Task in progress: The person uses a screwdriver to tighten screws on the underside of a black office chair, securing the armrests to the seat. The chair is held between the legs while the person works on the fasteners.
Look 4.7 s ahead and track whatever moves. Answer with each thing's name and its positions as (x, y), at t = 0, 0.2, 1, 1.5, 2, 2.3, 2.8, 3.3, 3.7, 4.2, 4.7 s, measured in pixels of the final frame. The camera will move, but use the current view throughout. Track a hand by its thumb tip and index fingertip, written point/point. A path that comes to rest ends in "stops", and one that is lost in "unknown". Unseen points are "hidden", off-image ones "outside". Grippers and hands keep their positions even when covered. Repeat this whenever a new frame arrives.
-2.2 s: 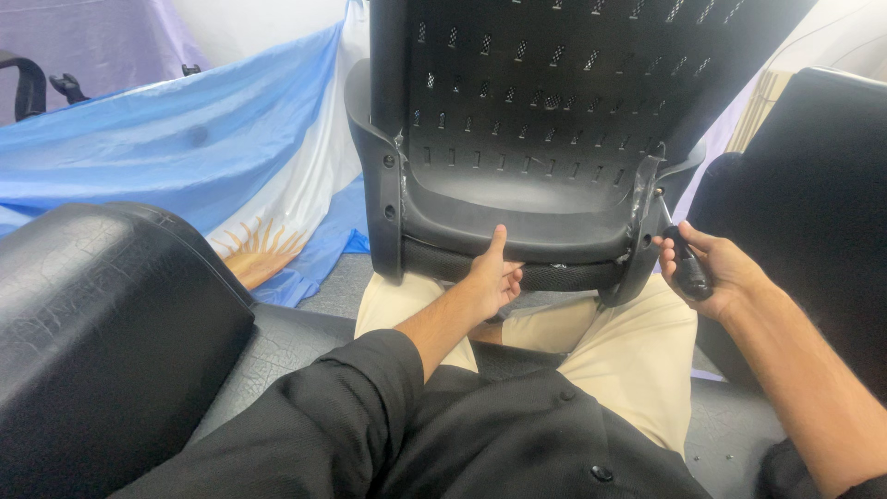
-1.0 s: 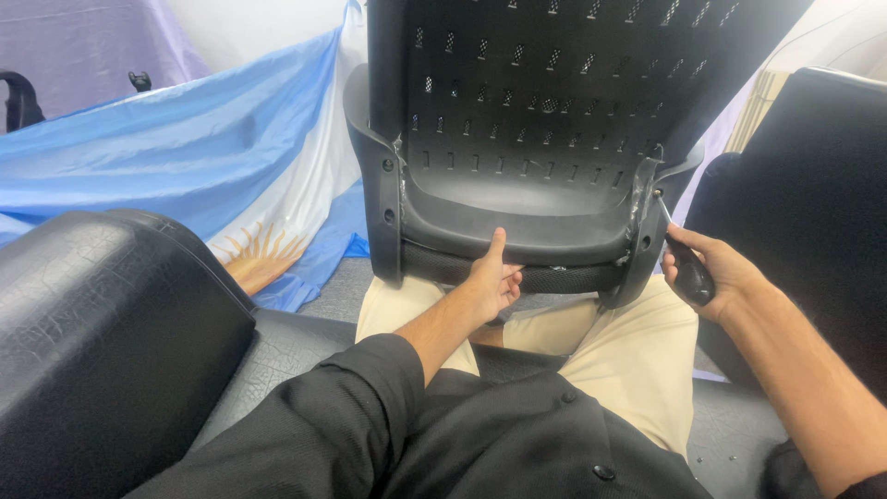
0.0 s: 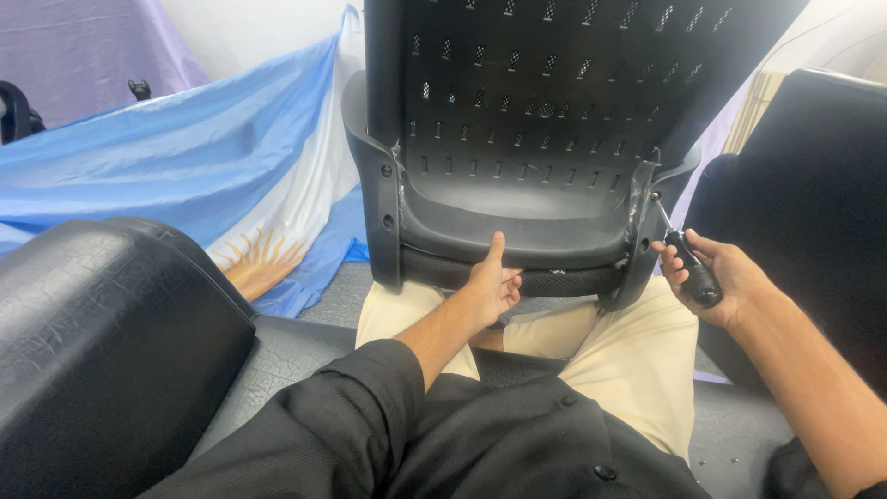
right hand: (690, 231)/(660, 248) (668, 235)/(669, 251) (670, 234)/(669, 248) (680, 231)/(663, 250) (686, 231)/(655, 244) (665, 233)/(667, 248) (675, 229)/(659, 249) (684, 230)/(653, 240) (662, 232)/(663, 243) (670, 230)/(661, 247) (674, 233)/(659, 250)

